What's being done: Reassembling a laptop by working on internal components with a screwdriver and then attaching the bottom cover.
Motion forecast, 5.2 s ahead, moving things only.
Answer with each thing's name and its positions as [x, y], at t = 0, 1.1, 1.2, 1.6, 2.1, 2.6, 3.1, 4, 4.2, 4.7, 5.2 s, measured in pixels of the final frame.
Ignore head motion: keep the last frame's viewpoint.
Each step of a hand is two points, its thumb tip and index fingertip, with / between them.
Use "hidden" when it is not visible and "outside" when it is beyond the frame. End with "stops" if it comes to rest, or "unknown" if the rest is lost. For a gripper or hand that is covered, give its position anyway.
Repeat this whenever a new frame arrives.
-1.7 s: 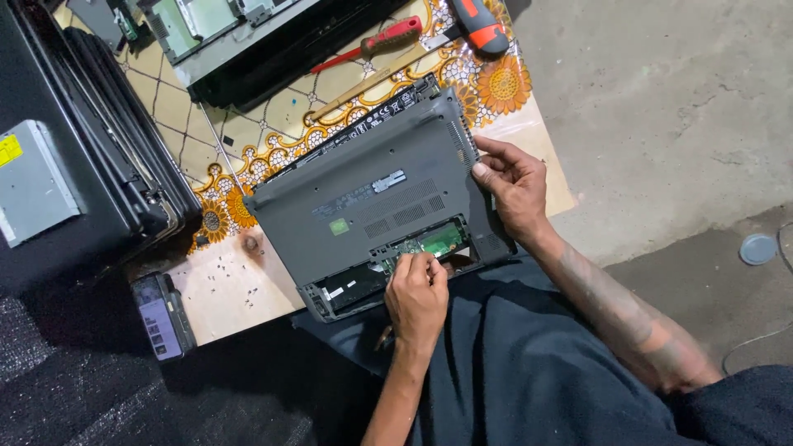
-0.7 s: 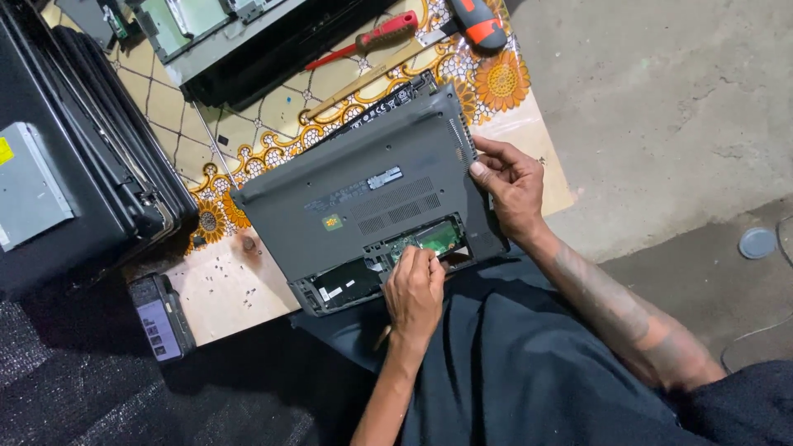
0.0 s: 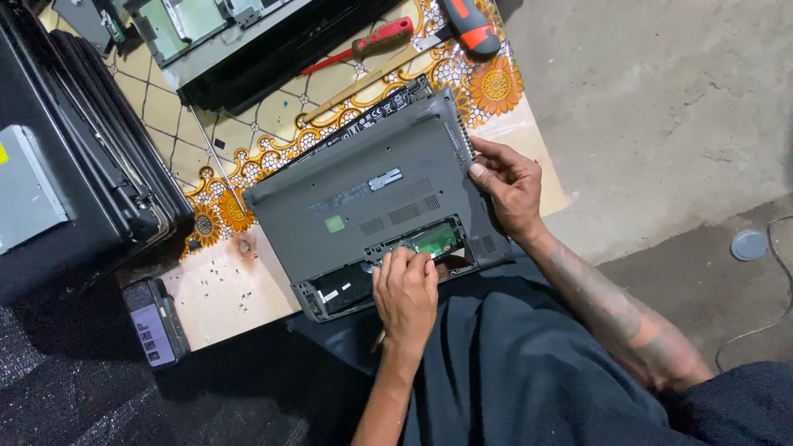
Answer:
left hand: [430, 262]/[427, 263] [429, 259]/[428, 263] [428, 261]/[427, 264] [424, 270]/[427, 260] [430, 267]/[426, 261] [430, 263]/[430, 260] [421, 263]/[420, 252] [332, 289]/[294, 283] [327, 286]/[289, 279] [332, 300]/[296, 292] [387, 285]/[388, 272]
right hand: [472, 166]/[474, 137] [470, 169]/[472, 140] [471, 167]/[471, 139] [472, 165]/[472, 140] [472, 165]/[472, 139] [471, 164]/[471, 138] [471, 164]/[471, 138] [457, 150]/[465, 112] [460, 145]/[466, 107] [475, 157]/[477, 121] [474, 163]/[474, 128]

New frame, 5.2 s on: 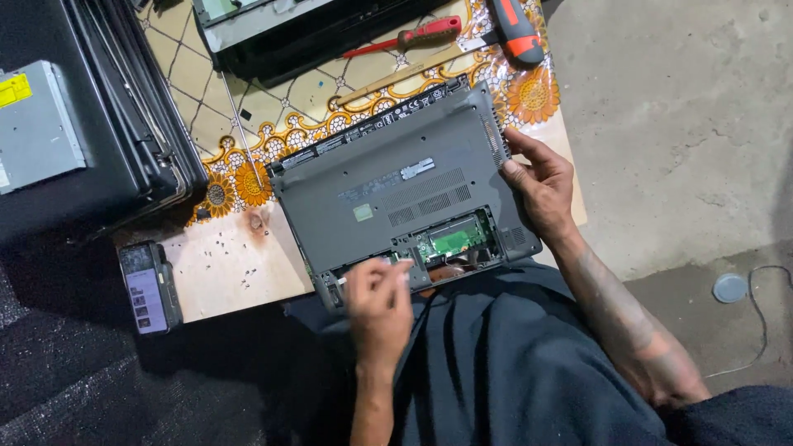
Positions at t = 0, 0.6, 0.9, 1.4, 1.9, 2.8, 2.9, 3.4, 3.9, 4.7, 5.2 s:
dark gray laptop with bottom cover: [401, 198] [402, 193] [400, 191] [404, 181] [403, 182] [399, 185] stops
left hand: [400, 275]/[404, 262] [442, 263]/[446, 262] [442, 261]/[446, 261] [439, 259]/[447, 258] [388, 285]/[311, 256] [360, 295]/[309, 277] [363, 295]/[309, 277] [360, 293]/[308, 277] [337, 280]/[304, 269] [333, 276]/[300, 265] [332, 275]/[300, 264]
right hand: [505, 166]/[508, 132] [502, 158]/[507, 124] [500, 151]/[503, 116] [506, 145]/[515, 112] [500, 145]/[505, 116] [492, 149]/[500, 124] [491, 149]/[499, 124] [492, 152]/[500, 125] [495, 149]/[499, 125] [491, 151]/[496, 131] [488, 153]/[495, 132]

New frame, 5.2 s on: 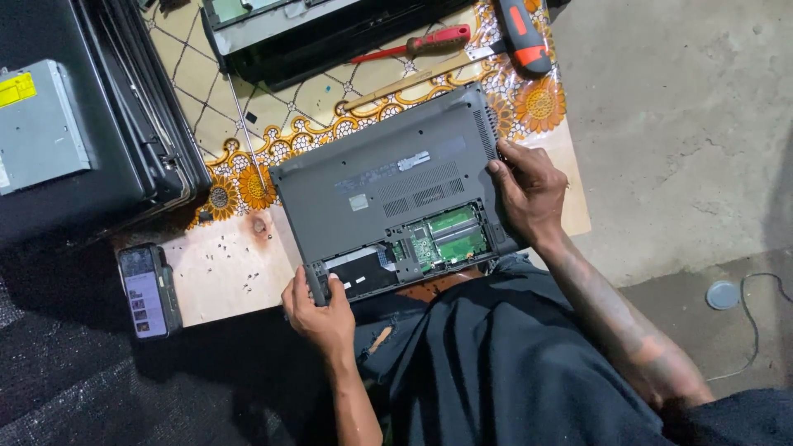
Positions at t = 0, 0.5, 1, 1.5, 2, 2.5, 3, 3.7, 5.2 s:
right hand: [492, 161]/[499, 140] [493, 157]/[498, 138] [493, 157]/[498, 138] [494, 161]/[499, 140] [496, 163]/[501, 142] [495, 160]/[499, 141] [495, 162]/[504, 144] [496, 165]/[500, 145] [521, 241]/[527, 226]

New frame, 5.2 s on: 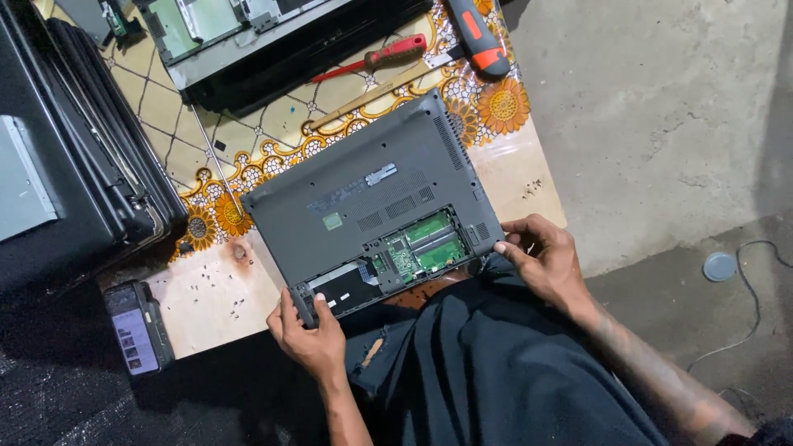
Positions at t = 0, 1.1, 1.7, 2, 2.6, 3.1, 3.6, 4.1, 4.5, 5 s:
left hand: [317, 297]/[285, 291] [315, 297]/[283, 289] [313, 298]/[283, 289] [313, 299]/[283, 291] [315, 298]/[285, 291] [315, 297]/[285, 292] [318, 297]/[288, 290] [315, 298]/[287, 291] [306, 285]/[281, 278] [287, 246]/[265, 250]
right hand: [497, 246]/[502, 230] [503, 252]/[506, 231] [483, 245]/[494, 206] [484, 245]/[496, 210] [485, 241]/[497, 207] [485, 242]/[495, 208] [486, 238]/[494, 205] [490, 241]/[493, 211] [479, 212]/[487, 187] [434, 169]/[461, 138]

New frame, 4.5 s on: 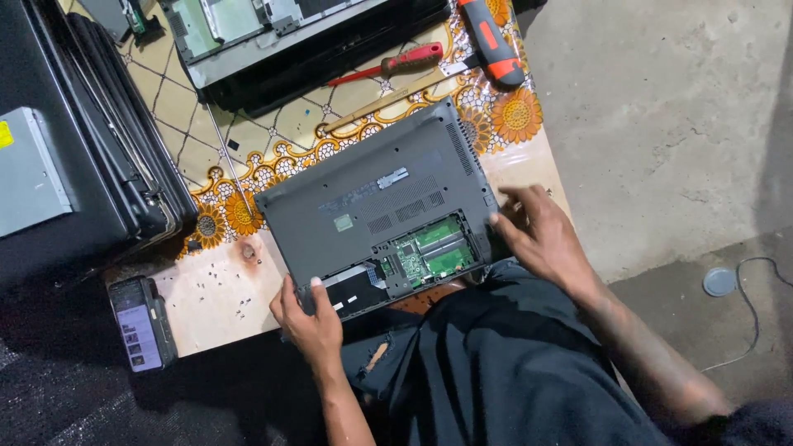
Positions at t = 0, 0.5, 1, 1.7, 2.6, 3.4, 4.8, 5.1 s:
dark gray laptop with bottom cover: [383, 211] [383, 211] [380, 206] [358, 214] [381, 266] [373, 248] [387, 248] [386, 246]
left hand: [314, 284]/[289, 277] [296, 244]/[273, 248] [282, 227]/[270, 228] [260, 271]/[205, 244] [265, 321]/[223, 304] [253, 304]/[212, 281] [381, 280]/[337, 230] [379, 270]/[351, 242]
right hand: [491, 216]/[499, 191] [447, 172]/[473, 142] [456, 158]/[475, 133] [503, 183]/[504, 143] [543, 224]/[536, 182] [563, 199]/[521, 172] [571, 215]/[538, 179] [528, 247]/[536, 173]

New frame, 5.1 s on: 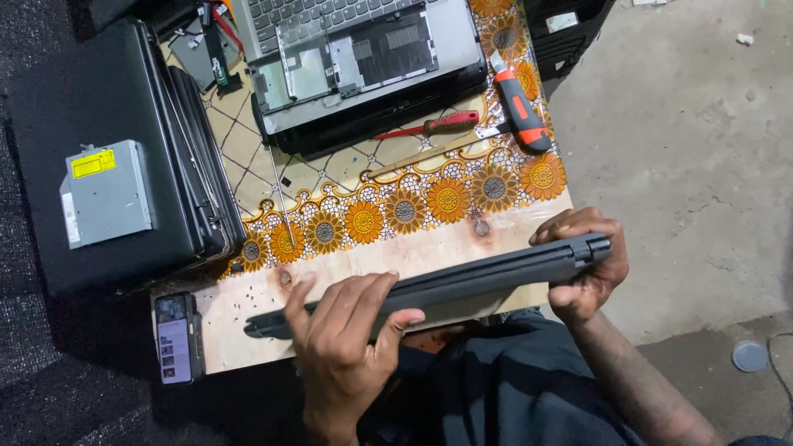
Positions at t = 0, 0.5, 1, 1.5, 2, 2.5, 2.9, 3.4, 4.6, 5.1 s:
dark gray laptop with bottom cover: [429, 287] [428, 298] [427, 294] [428, 295] [437, 285] [416, 255] [408, 262] [426, 274] [454, 267] [453, 260]
left hand: [424, 308]/[400, 281] [509, 301]/[470, 261] [502, 294]/[470, 261] [501, 289]/[468, 264] [287, 347]/[205, 319] [282, 293]/[266, 265] [280, 251]/[281, 255] [325, 257]/[317, 256] [392, 263]/[355, 230] [365, 308]/[336, 287]
right hand: [556, 300]/[563, 235] [543, 306]/[562, 243] [558, 306]/[556, 243] [602, 273]/[566, 235] [606, 264]/[580, 234] [567, 233]/[545, 219] [521, 184]/[523, 208] [499, 208]/[510, 202] [511, 268]/[538, 200] [541, 271]/[559, 229]

